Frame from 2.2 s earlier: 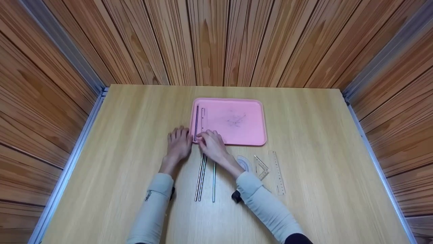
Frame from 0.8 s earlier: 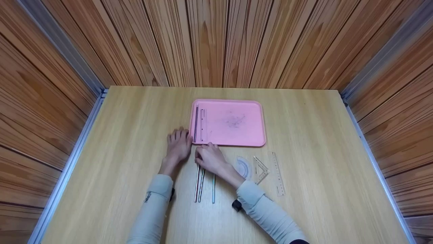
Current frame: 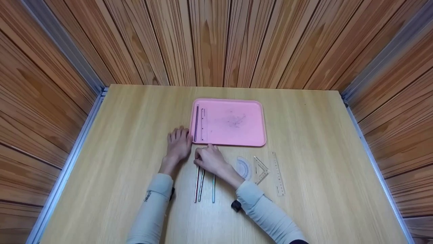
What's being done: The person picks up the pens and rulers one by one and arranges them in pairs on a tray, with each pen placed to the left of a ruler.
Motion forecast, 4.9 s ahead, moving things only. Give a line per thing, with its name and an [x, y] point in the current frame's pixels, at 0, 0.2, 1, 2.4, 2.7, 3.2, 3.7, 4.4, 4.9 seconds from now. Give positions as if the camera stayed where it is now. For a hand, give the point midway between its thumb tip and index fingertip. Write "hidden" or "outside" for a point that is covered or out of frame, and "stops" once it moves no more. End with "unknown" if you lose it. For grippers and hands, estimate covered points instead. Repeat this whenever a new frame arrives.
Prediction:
red pencil: [198, 175] [198, 175] [199, 175] [198, 172] [188, 172] [181, 172] [177, 173] [186, 172] [191, 172]
right hand: [198, 161] [199, 161] [199, 160] [199, 158] [196, 159] [187, 164] [176, 177] [185, 177] [191, 175]

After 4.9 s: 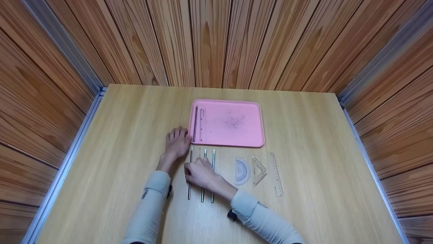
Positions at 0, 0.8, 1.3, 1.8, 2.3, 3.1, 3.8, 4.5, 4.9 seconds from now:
red pencil: [190, 172] [192, 172] [192, 170] [194, 168] [197, 165] [207, 151] [212, 133] [216, 121] [215, 119]
right hand: [190, 175] [193, 175] [193, 173] [196, 169] [200, 168] [209, 155] [214, 142] [217, 131] [216, 128]

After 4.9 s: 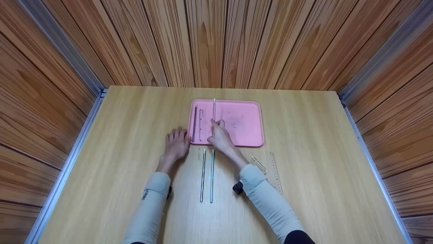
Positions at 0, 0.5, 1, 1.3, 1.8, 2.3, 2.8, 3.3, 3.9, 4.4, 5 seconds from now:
right hand: [215, 129] [214, 129] [212, 131] [211, 131] [213, 129] [225, 131] [232, 140] [240, 149] [239, 159] [239, 163] [238, 164]

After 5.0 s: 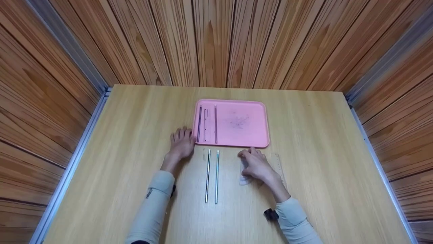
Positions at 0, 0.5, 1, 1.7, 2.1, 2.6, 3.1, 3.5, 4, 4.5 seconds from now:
clear plastic protractor: [245, 171] [245, 172] [245, 173] [245, 172] [245, 172] [244, 172] [240, 164] [236, 159] [237, 147] [234, 141]
right hand: [243, 165] [244, 167] [245, 167] [246, 164] [244, 161] [244, 162] [238, 154] [238, 148] [238, 138] [237, 133]

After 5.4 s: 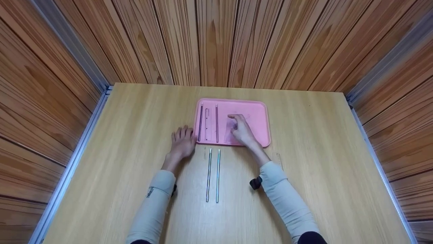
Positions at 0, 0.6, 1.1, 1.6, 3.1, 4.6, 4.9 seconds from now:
right hand: [234, 124] [233, 121] [231, 127] [230, 123] [215, 137] [207, 162] [207, 165]

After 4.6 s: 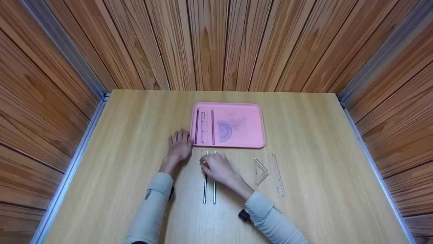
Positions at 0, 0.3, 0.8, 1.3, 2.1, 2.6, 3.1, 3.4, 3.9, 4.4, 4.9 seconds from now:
dark green pencil: [206, 177] [206, 177] [206, 177] [205, 177] [206, 177] [206, 177] [205, 176] [206, 172] [210, 166] [215, 157] [219, 145]
right hand: [204, 165] [204, 167] [204, 172] [206, 175] [206, 175] [205, 175] [204, 173] [206, 169] [211, 163] [215, 157] [220, 149]

